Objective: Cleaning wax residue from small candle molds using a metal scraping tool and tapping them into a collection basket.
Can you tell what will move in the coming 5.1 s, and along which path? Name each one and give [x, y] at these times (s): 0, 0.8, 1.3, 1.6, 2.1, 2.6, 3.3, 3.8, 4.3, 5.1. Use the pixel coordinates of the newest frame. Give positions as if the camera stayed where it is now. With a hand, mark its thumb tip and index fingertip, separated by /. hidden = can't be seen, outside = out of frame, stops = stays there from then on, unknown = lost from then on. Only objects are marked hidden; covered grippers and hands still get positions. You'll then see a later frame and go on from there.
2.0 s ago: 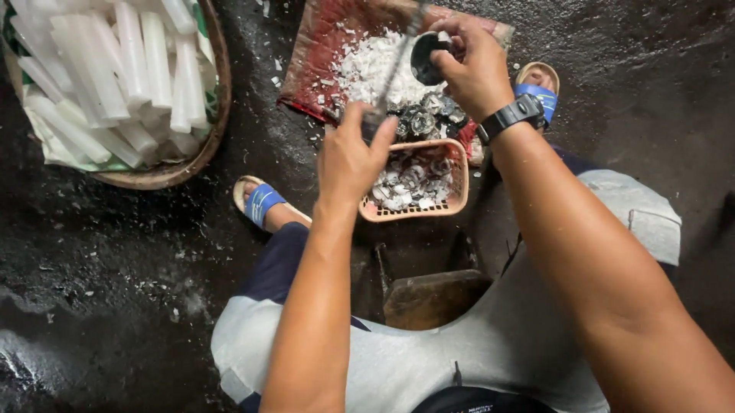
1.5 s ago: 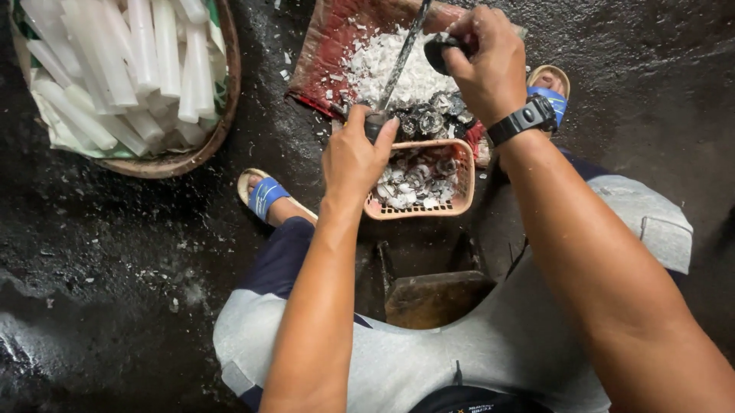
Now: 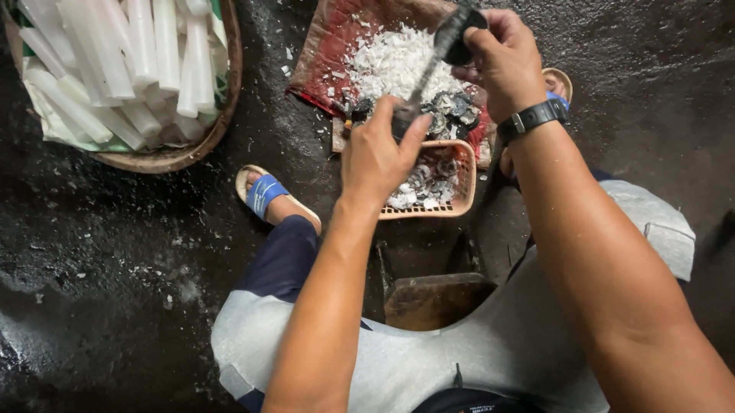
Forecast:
long metal scraping knife: [425, 76] [385, 68] [244, 94] [236, 92] [278, 96] [321, 86] [360, 68] [405, 96] [445, 76] [447, 66]
small round dark candle mold: [459, 37] [457, 38] [421, 54] [420, 82] hidden hidden hidden hidden hidden hidden
small round dark candle mold: hidden hidden hidden hidden hidden hidden [422, 135] [431, 76] [447, 50] [458, 51]
left hand: [425, 120]/[403, 115] [394, 109]/[379, 112] [282, 156]/[274, 146] [267, 149]/[274, 140] [299, 156]/[295, 138] [333, 157]/[320, 143] [359, 158]/[337, 141] [391, 178]/[370, 153] [437, 148]/[419, 133] [428, 129]/[401, 119]
right hand: [470, 31]/[473, 27] [465, 39]/[473, 38] [432, 57]/[443, 49] [428, 79]/[434, 72] [439, 139]/[437, 143] [445, 175]/[440, 164] [414, 141]/[417, 120] [460, 47]/[414, 46] [479, 14]/[424, 15] outside/[455, 33]

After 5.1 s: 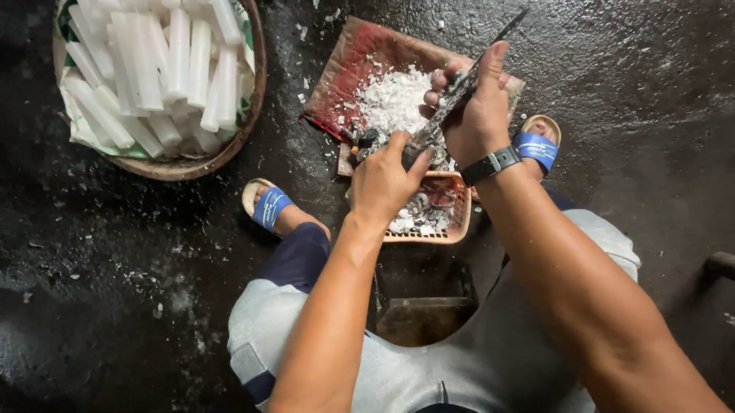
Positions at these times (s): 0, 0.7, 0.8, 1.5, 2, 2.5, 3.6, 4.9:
long metal scraping knife: [449, 102] [443, 109] [436, 107] [438, 95] [420, 100] [422, 101] [418, 89] [436, 97]
small round dark candle mold: [458, 89] [459, 99] [454, 96] [455, 85] [436, 85] [440, 87] [439, 80] [445, 71]
left hand: [430, 154]/[407, 144] [419, 152]/[400, 138] [421, 146]/[403, 145] [431, 138]/[419, 151] [418, 136]/[399, 133] [421, 128]/[406, 138] [415, 122]/[401, 133] [433, 137]/[414, 134]
right hand: [507, 43]/[457, 75] [505, 57]/[454, 76] [483, 56]/[447, 69] [454, 62]/[440, 64] [440, 58]/[424, 72] [450, 55]/[431, 76] [432, 68]/[420, 70] [467, 42]/[413, 55]

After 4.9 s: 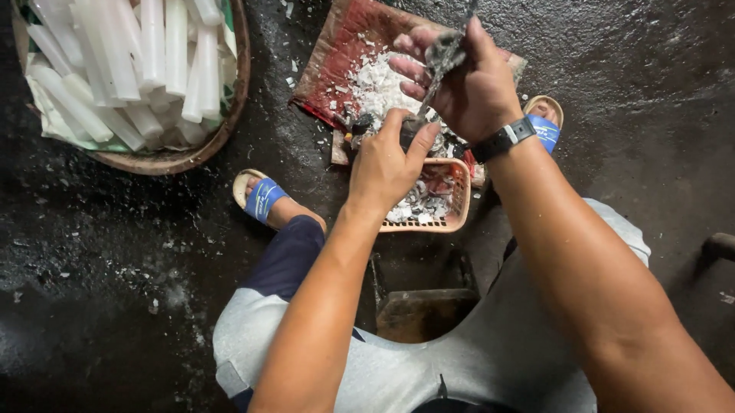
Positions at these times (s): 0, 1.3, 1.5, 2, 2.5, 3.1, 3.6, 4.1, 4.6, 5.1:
long metal scraping knife: [436, 83] [427, 85] [429, 85] [430, 86] [434, 83] [431, 84] [416, 81] [412, 86] [411, 80] [449, 88]
small round dark candle mold: [446, 53] [445, 69] [451, 63] [449, 55] [449, 63] [445, 67] [448, 57] [452, 74] [440, 58] [462, 53]
left hand: [433, 128]/[412, 123] [414, 129]/[388, 109] [423, 126]/[399, 123] [432, 121]/[412, 121] [426, 126]/[404, 119] [416, 131]/[395, 109] [414, 114]/[398, 121] [410, 119]/[388, 122] [415, 112]/[394, 116] [443, 129]/[425, 126]
right hand: [471, 19]/[410, 35] [493, 17]/[447, 44] [489, 18]/[451, 35] [475, 16]/[436, 25] [475, 20]/[439, 52] [483, 32]/[435, 48] [434, 76]/[429, 48] [444, 82]/[440, 68] [440, 62]/[436, 52] [488, 18]/[453, 40]

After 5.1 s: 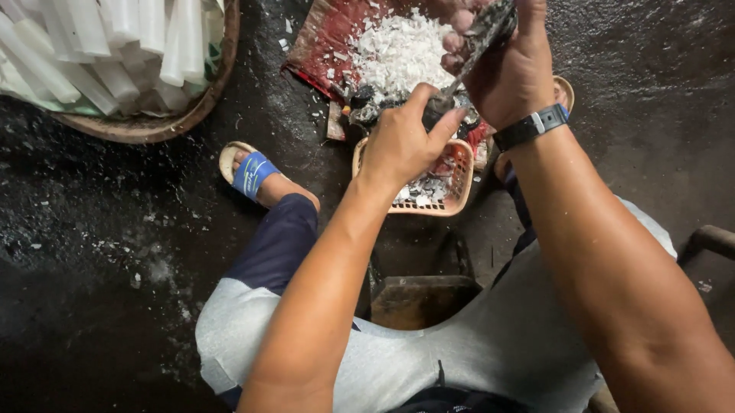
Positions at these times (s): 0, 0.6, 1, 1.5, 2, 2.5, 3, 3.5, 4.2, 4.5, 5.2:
long metal scraping knife: [469, 65] [448, 63] [422, 73] [396, 74] [399, 50] [408, 55] [417, 60] [423, 62] [419, 71] [359, 59] [312, 64]
small round dark candle mold: [491, 25] [473, 33] [449, 53] [472, 52] [472, 43] [460, 36] [453, 30] [463, 15] [473, 2] [454, 34] hidden
left hand: [459, 113]/[437, 107] [439, 106]/[413, 93] [417, 110]/[398, 97] [388, 116]/[366, 99] [402, 94]/[376, 85] [403, 108]/[381, 97] [406, 118]/[393, 115] [406, 116]/[391, 113] [406, 120]/[392, 123] [363, 128]/[347, 114] [313, 119]/[290, 104]
right hand: outside/[481, 9] outside/[458, 14] [450, 56]/[442, 34] [462, 68]/[445, 59] [469, 18]/[462, 24] [437, 22]/[454, 29] [463, 18]/[469, 20] [469, 12]/[488, 13] [489, 6]/[505, 5] [464, 38]/[475, 35] [443, 140]/[440, 143]

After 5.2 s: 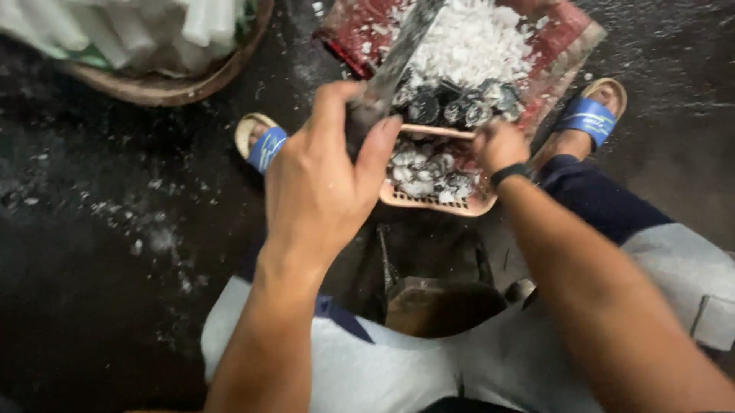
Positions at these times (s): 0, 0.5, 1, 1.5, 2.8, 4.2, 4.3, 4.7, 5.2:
long metal scraping knife: [399, 55] [396, 27] [383, 47] [444, 60] [699, 60] [542, 59] [536, 55] [508, 41] [586, 57]
small round dark candle mold: hidden hidden hidden [459, 144] [687, 43] [550, 59] [540, 60] [535, 67] [571, 44]
left hand: [392, 124]/[359, 100] [371, 120]/[340, 89] [372, 125]/[340, 96] [426, 136]/[392, 116] [585, 158]/[552, 127] [496, 104]/[467, 103] [498, 102]/[468, 97] [479, 92]/[447, 89] [535, 115]/[488, 107]
right hand: [479, 139]/[475, 142] [415, 163]/[425, 162] [415, 158]/[420, 159] [465, 143]/[474, 144] outside [577, 16]/[542, 23] [547, 35]/[543, 26] [545, 59]/[538, 28] [630, 12]/[557, 2]

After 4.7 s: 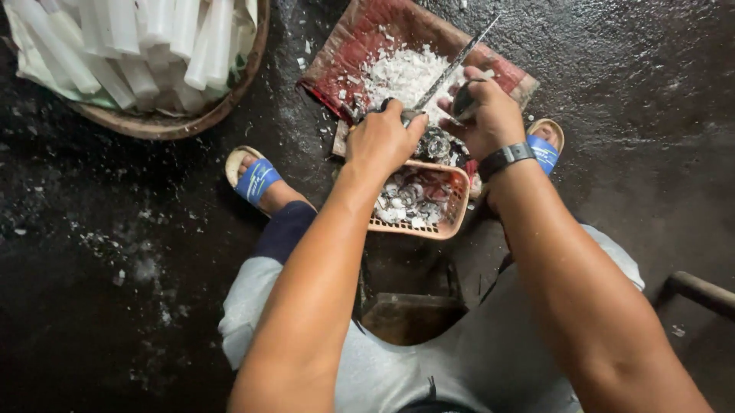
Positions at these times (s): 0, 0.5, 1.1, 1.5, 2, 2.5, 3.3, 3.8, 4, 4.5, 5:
long metal scraping knife: [441, 78] [488, 86] [459, 63] [480, 82] [498, 90] [468, 91] [462, 90] [442, 80] [434, 75] [477, 81] [416, 63]
small round dark candle mold: [466, 99] [485, 79] [478, 79] [496, 74] [503, 83] [488, 88] [481, 75] [489, 66] [485, 64] [496, 68] [486, 64]
left hand: [422, 116]/[400, 116] [457, 128]/[426, 125] [439, 112]/[408, 116] [454, 131]/[428, 137] [463, 143]/[434, 134] [433, 129]/[415, 125] [443, 122]/[418, 127] [428, 116]/[403, 116] [423, 109]/[400, 119] [440, 124]/[415, 120] [412, 94]/[395, 100]
right hand: [471, 92]/[466, 70] [521, 56]/[470, 50] [482, 67]/[476, 64] [550, 34]/[487, 40] [572, 42]/[502, 53] [540, 42]/[482, 64] [478, 84]/[484, 81] [482, 79]/[481, 70] [488, 76]/[487, 59] [503, 63]/[502, 72] [498, 55]/[505, 62]

